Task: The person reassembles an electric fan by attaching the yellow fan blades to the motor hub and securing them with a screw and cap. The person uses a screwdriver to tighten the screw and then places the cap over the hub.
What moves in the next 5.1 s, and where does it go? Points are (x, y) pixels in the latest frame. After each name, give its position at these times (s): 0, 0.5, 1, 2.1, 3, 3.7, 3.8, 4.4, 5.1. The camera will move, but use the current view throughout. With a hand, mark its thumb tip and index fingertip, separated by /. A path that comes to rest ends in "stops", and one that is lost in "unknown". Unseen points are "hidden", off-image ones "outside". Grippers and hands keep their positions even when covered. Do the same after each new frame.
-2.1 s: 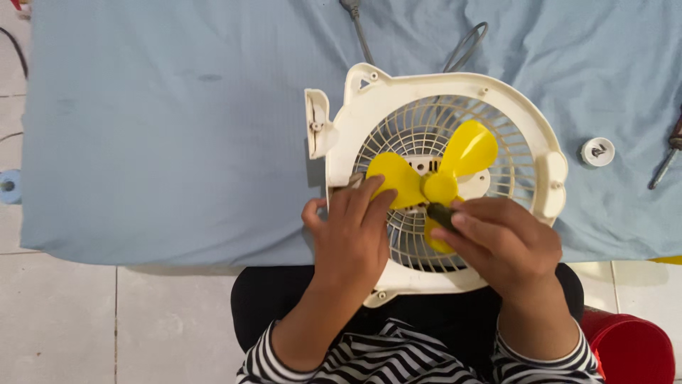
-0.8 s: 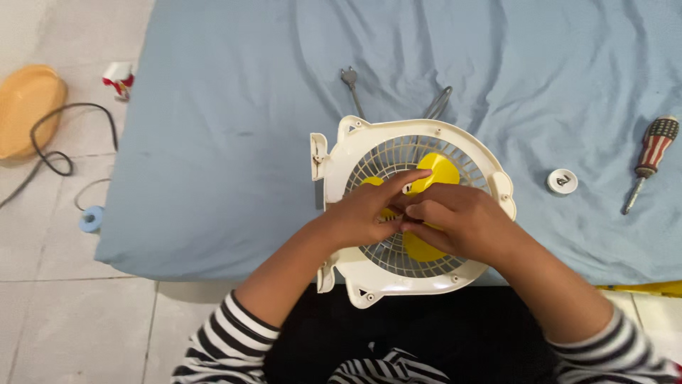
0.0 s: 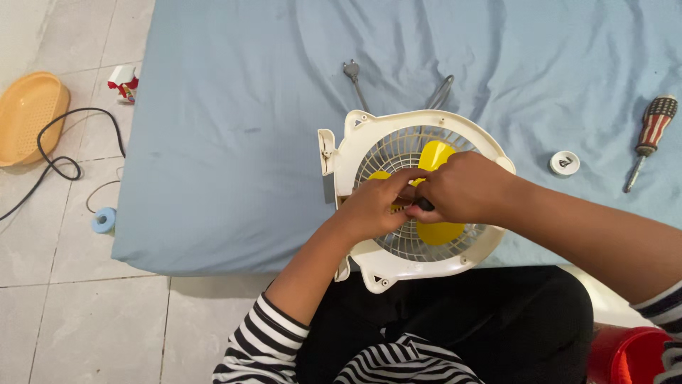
left hand: (414, 215)/(428, 176) (421, 212)/(415, 170) (425, 207)/(403, 169) (421, 218)/(419, 198) (426, 219)/(421, 197) (428, 218)/(426, 189) (428, 219)/(429, 193) (418, 226)/(424, 201) (425, 227)/(437, 180)
right hand: (414, 215)/(429, 202) (418, 216)/(420, 205) (420, 219)/(416, 203) (422, 221)/(423, 197) (420, 219)/(425, 196) (420, 224)/(413, 203) (424, 221)/(418, 197) (423, 229)/(415, 213) (425, 230)/(412, 220)

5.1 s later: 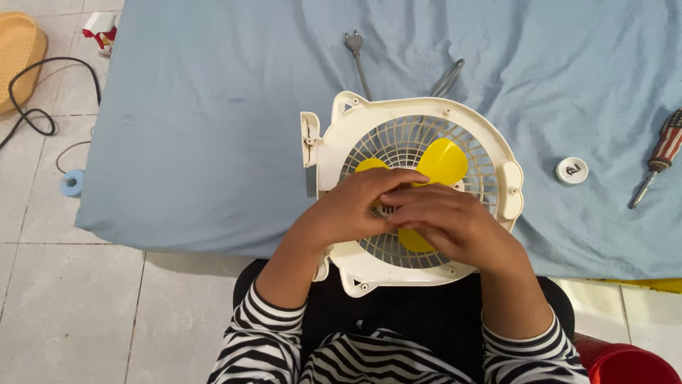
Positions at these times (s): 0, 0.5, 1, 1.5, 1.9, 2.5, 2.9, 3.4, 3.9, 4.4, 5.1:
left hand: (408, 224)/(426, 175) (414, 229)/(417, 189) (405, 222)/(420, 187) (400, 224)/(411, 203) (399, 230)/(414, 199) (396, 230)/(413, 201) (404, 232)/(411, 204) (402, 228)/(414, 201) (395, 229)/(414, 200) (396, 223)/(415, 196) (395, 223)/(408, 186)
right hand: (408, 228)/(394, 218) (401, 229)/(396, 208) (403, 233)/(399, 215) (417, 237)/(401, 222) (413, 229)/(401, 214) (414, 230)/(406, 218) (412, 232)/(405, 215) (411, 231)/(406, 217) (414, 231)/(404, 219) (412, 234)/(408, 219) (428, 234)/(417, 228)

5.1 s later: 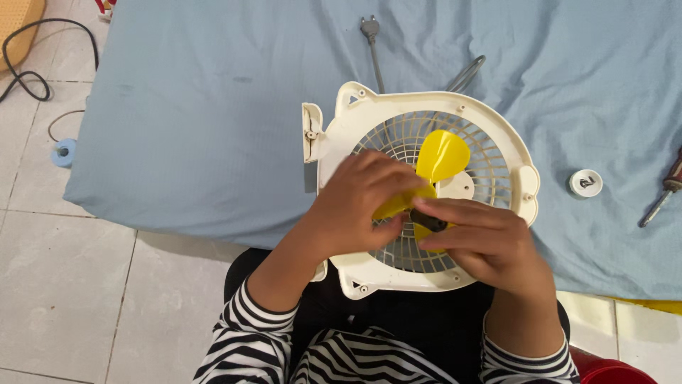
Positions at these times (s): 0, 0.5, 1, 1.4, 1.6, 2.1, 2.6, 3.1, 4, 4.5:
small black and yellow screwdriver: (426, 220) (417, 217) (419, 218) (414, 229) (414, 217) (417, 219) (418, 216) (422, 218) stops
left hand: (402, 225)/(419, 189) (411, 238)/(423, 211) (406, 233)/(415, 208) (413, 244)/(424, 217) (405, 234)/(425, 209) (403, 229)/(425, 206) (412, 231)/(427, 209) stops
right hand: (436, 240)/(426, 234) (408, 245)/(421, 226) (417, 243)/(427, 227) (408, 248)/(416, 220) (430, 239)/(422, 220) (437, 241)/(427, 231) (423, 247)/(425, 225) (418, 245)/(425, 225) (419, 251)/(430, 227) (416, 246)/(420, 226)

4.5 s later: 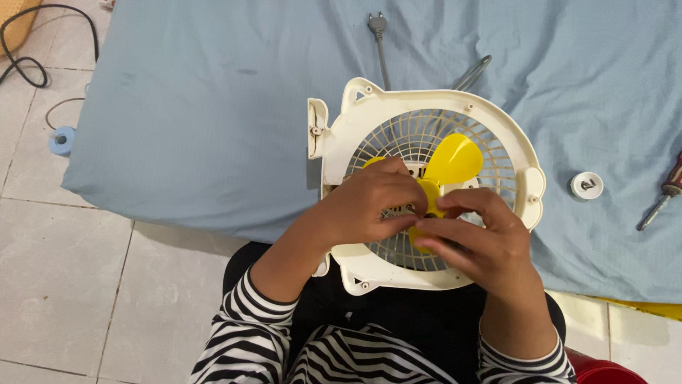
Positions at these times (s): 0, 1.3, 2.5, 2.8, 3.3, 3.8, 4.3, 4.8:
small black and yellow screwdriver: (428, 218) (418, 218) (430, 219) (495, 230) (528, 247) (514, 247) (654, 193) (600, 188)
American flag handled screwdriver: (673, 185) (673, 185) (673, 185) (673, 185) (673, 185) (673, 185) (673, 185) (670, 167)
yellow three-blade fan propeller: (427, 191) (426, 188) (425, 190) (416, 189) (420, 190) (418, 183) (419, 182) (406, 182)
left hand: (415, 229)/(426, 209) (406, 234)/(426, 213) (403, 219)/(415, 202) (395, 218)/(409, 208) (407, 209)/(419, 194) (397, 204)/(419, 195) (402, 213)/(413, 201) (392, 204)/(398, 193)
right hand: (417, 242)/(423, 222) (432, 244)/(419, 232) (445, 238)/(437, 233) (512, 241)/(535, 245) (545, 251)/(579, 259) (522, 250)/(550, 253) outside (670, 167)/outside

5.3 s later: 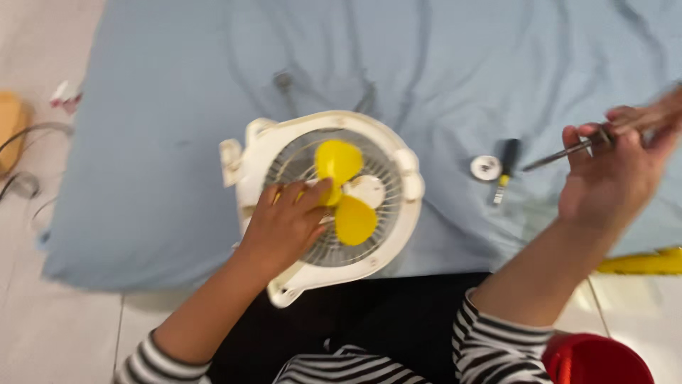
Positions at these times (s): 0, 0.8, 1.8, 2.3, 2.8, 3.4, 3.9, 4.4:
American flag handled screwdriver: (629, 126) (360, 202) (342, 233) (306, 219) (308, 219) (308, 221) (316, 216) (312, 220)
left hand: (318, 229)/(324, 212) (306, 234)/(321, 208) (306, 227)/(320, 205) (309, 231)/(322, 204) (317, 235)/(328, 207) (323, 232)/(330, 199) (331, 231)/(328, 198) (334, 232)/(331, 199)
right hand: (619, 137)/(661, 113) (350, 216)/(390, 195) (336, 246)/(325, 212) (320, 238)/(308, 226) (320, 243)/(310, 219) (306, 240)/(309, 207) (314, 235)/(322, 207) (311, 235)/(320, 206)

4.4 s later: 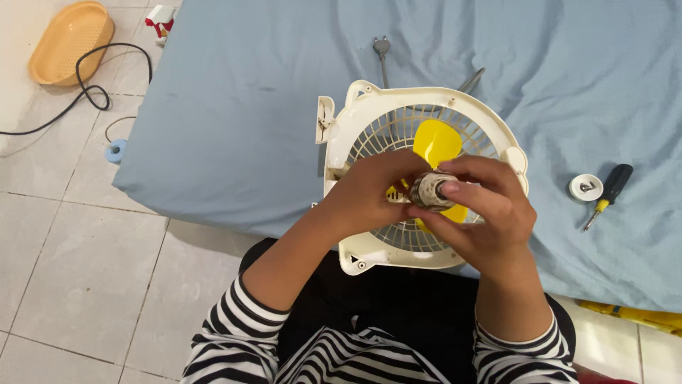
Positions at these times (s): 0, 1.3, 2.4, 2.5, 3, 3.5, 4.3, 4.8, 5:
American flag handled screwdriver: (428, 191) (428, 187) (436, 180) (433, 185) (447, 179) (441, 184) (449, 182) (572, 185) (637, 211)
small metal screw: hidden hidden hidden hidden hidden (405, 194) (407, 192) (428, 196) (460, 215)
left hand: (425, 212)/(429, 177) (417, 207)/(425, 179) (426, 208)/(431, 173) (425, 203)/(431, 175) (396, 203)/(406, 188) (411, 202)/(425, 179) (415, 201)/(425, 171) (429, 212)/(439, 184) (459, 226)/(467, 205)
right hand: (410, 208)/(447, 177) (412, 211)/(441, 177) (435, 198)/(462, 164) (418, 205)/(460, 167) (429, 189)/(483, 153) (454, 194)/(467, 158) (441, 197)/(491, 168) (598, 198)/outside outside

